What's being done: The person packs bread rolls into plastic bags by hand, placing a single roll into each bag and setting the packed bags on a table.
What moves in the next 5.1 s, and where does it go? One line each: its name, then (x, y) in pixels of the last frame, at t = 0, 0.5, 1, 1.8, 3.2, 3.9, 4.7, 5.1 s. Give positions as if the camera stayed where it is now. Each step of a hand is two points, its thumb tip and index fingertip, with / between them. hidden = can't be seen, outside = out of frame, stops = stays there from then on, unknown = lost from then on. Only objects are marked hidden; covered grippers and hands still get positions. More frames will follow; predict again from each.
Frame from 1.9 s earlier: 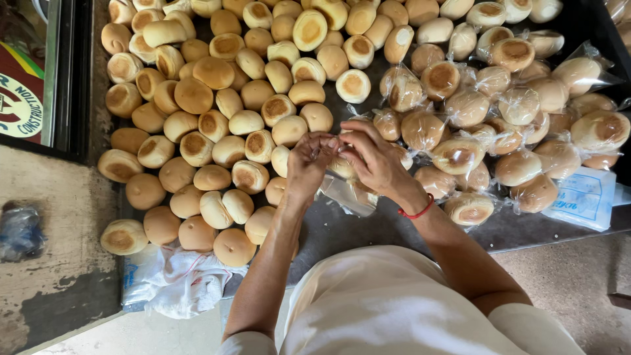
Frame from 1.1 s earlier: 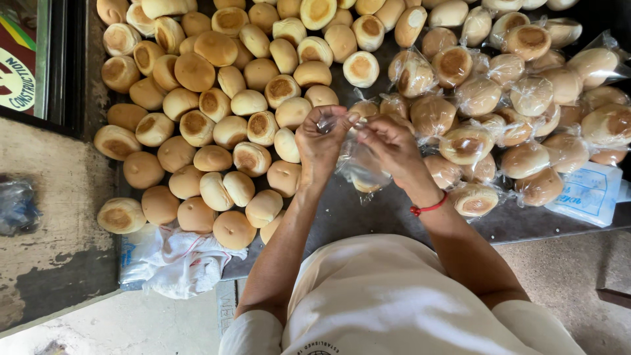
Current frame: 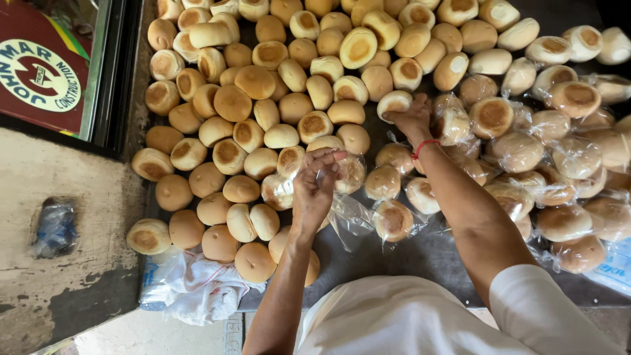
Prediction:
bunch of clear plastic bags: (345, 212) (349, 220) (337, 188) (353, 231) (372, 261) (386, 238) (362, 252) (334, 240)
pale bread roll with toasted centre: (394, 106) (373, 145) (384, 171) (393, 187) (374, 215) (390, 145) (427, 111) (427, 111)
left hand: (337, 166)/(344, 153) (357, 164)/(348, 136) (376, 187)/(395, 165) (383, 182)/(379, 175) (381, 199)/(385, 197) (372, 177)/(371, 165) (359, 194)/(361, 192) (308, 201)/(299, 187)
right hand: (385, 115)/(415, 99) (380, 145)/(366, 136) (381, 183)/(393, 154) (429, 178)/(425, 178) (381, 208)/(377, 192) (404, 180)/(399, 173) (369, 214)/(378, 202) (343, 184)/(343, 173)

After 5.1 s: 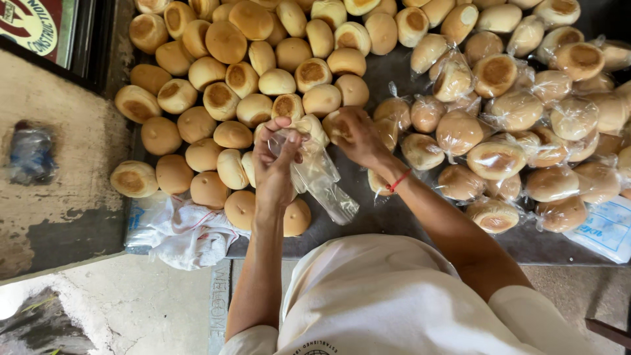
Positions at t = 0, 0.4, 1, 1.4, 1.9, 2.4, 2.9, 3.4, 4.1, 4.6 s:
bunch of clear plastic bags: (323, 179) (326, 186) (313, 182) (326, 185) (294, 167) (310, 185) (277, 162) (361, 204) (307, 154) (359, 196)
golden bread roll with browned base: (340, 127) (332, 132) (350, 104) (363, 114) (364, 134) (355, 135) (376, 166) (376, 151) (380, 168) (371, 151)
left hand: (299, 138)/(291, 124) (302, 135)/(300, 119) (318, 142)/(312, 120) (339, 134)/(339, 94) (345, 144)/(358, 112) (336, 141)/(356, 112) (359, 131)/(356, 126) (358, 130)/(360, 122) (376, 142)/(375, 131) (364, 131)/(368, 130)
right hand: (336, 130)/(336, 120) (335, 120)/(330, 116) (367, 100)/(365, 90) (357, 138)/(375, 92) (370, 157)/(370, 124) (368, 137)/(364, 119) (388, 122)/(385, 128) (406, 131)/(405, 126) (385, 132)/(383, 130) (376, 138)/(375, 129)

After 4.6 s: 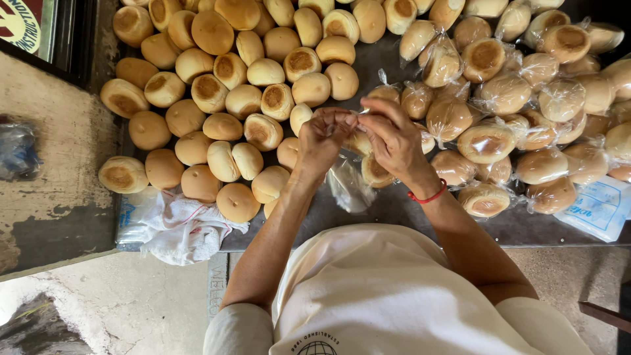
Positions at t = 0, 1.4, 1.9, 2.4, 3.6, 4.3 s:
bunch of clear plastic bags: (348, 184) (337, 190) (335, 183) (317, 175) (304, 210) (309, 215)
golden bread roll with browned base: (361, 141) (400, 66) stops
tan round bread roll: (341, 81) (341, 81) (341, 81) (350, 81) (353, 140) (353, 151)
left hand: (351, 120)/(355, 118) (333, 132)/(334, 134) (310, 135)/(310, 123) (299, 132)/(296, 116) (327, 151)/(330, 118) (329, 163)/(346, 125)
right hand: (363, 126)/(361, 116) (347, 128)/(358, 107) (343, 134)/(343, 134) (344, 85)/(367, 76) (341, 160)/(348, 119) (345, 163)/(346, 140)

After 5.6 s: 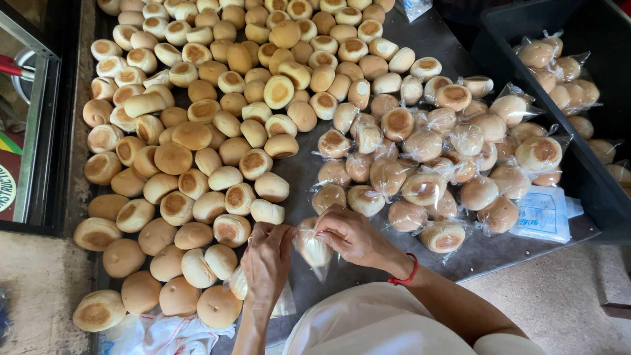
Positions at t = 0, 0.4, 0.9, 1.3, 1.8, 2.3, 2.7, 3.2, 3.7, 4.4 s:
bunch of clear plastic bags: (280, 299) (291, 313) (238, 266) (296, 292) (294, 291) (299, 297) (307, 311) (310, 316) (311, 287) (316, 271)
tan round bread roll: (313, 246) (314, 254) (308, 244) (308, 245) (304, 244) (312, 245) (321, 249) (325, 238) (309, 171) (302, 173)
left hand: (292, 232)/(288, 231) (306, 248)/(313, 242) (301, 240)/(305, 226) (301, 239)/(304, 232) (284, 231)/(283, 230) (304, 243)/(308, 232) (323, 252)/(326, 237) (321, 250)/(321, 242) (297, 245)/(282, 225) (297, 240)/(289, 230)
right hand: (319, 236)/(321, 233) (315, 250)/(312, 248) (312, 228)/(312, 226) (310, 239)/(303, 228) (311, 248)/(312, 241) (320, 243)/(317, 237) (324, 247)/(335, 248) (324, 254)/(332, 256) (321, 205)/(318, 200) (321, 233)/(316, 238)

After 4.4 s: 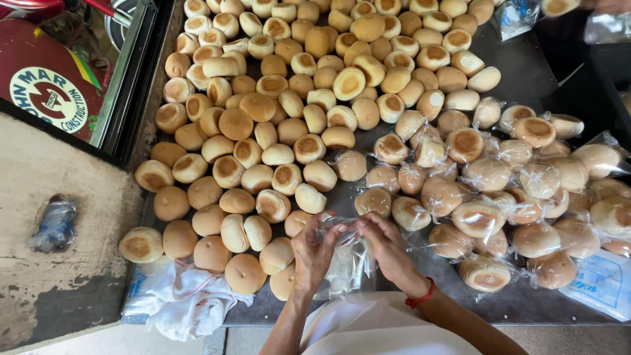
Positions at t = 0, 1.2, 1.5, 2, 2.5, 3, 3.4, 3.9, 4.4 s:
bunch of clear plastic bags: (348, 260) (345, 263) (292, 275) (315, 266) (355, 276) (347, 275) (350, 261) (365, 272) (387, 277)
light golden bread roll: (319, 176) (319, 176) (310, 178) (331, 196) (360, 218) (369, 224) (378, 202) (398, 216) (394, 223)
left hand: (340, 227)/(334, 214) (333, 237)/(329, 222) (272, 230)/(271, 221) (303, 225)/(304, 208) (345, 232)/(350, 199) (347, 234)/(362, 211) (354, 215)/(361, 205) (374, 217)/(377, 213) (394, 238)/(401, 243)
right hand: (360, 226)/(353, 229) (345, 233)/(347, 231) (299, 214)/(301, 185) (341, 190)/(339, 177) (358, 238)/(360, 200) (379, 241)/(377, 234) (404, 214)/(398, 214) (414, 224)/(409, 216) (414, 220)/(413, 219)

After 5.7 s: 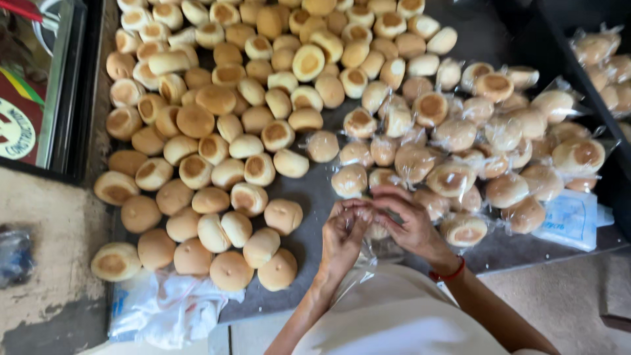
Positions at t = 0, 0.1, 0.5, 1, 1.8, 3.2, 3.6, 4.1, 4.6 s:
bunch of clear plastic bags: (363, 264) (363, 266) (348, 258) (317, 209) (311, 250) (320, 232) (318, 250) (320, 252) (313, 233)
light golden bread roll: (376, 228) (377, 234) (362, 217) (336, 99) stops
cream-coloured bread roll: (291, 164) (291, 164) (291, 164) (291, 164) (291, 164) (303, 167) (317, 193) (334, 203) (309, 161)
left hand: (370, 217)/(375, 214) (369, 216)/(371, 211) (349, 207)/(346, 206) (303, 166)/(302, 164) (320, 203)/(322, 209) (310, 195)/(293, 169) (301, 210)/(298, 175) (312, 215)/(325, 183) (320, 205)/(324, 199)
right hand: (377, 218)/(375, 204) (382, 221)/(376, 210) (383, 204)/(380, 208) (319, 231)/(315, 226) (383, 177)/(389, 181) (315, 171)/(313, 142) (322, 213)/(308, 178) (342, 205)/(336, 179) (361, 191)/(358, 191)

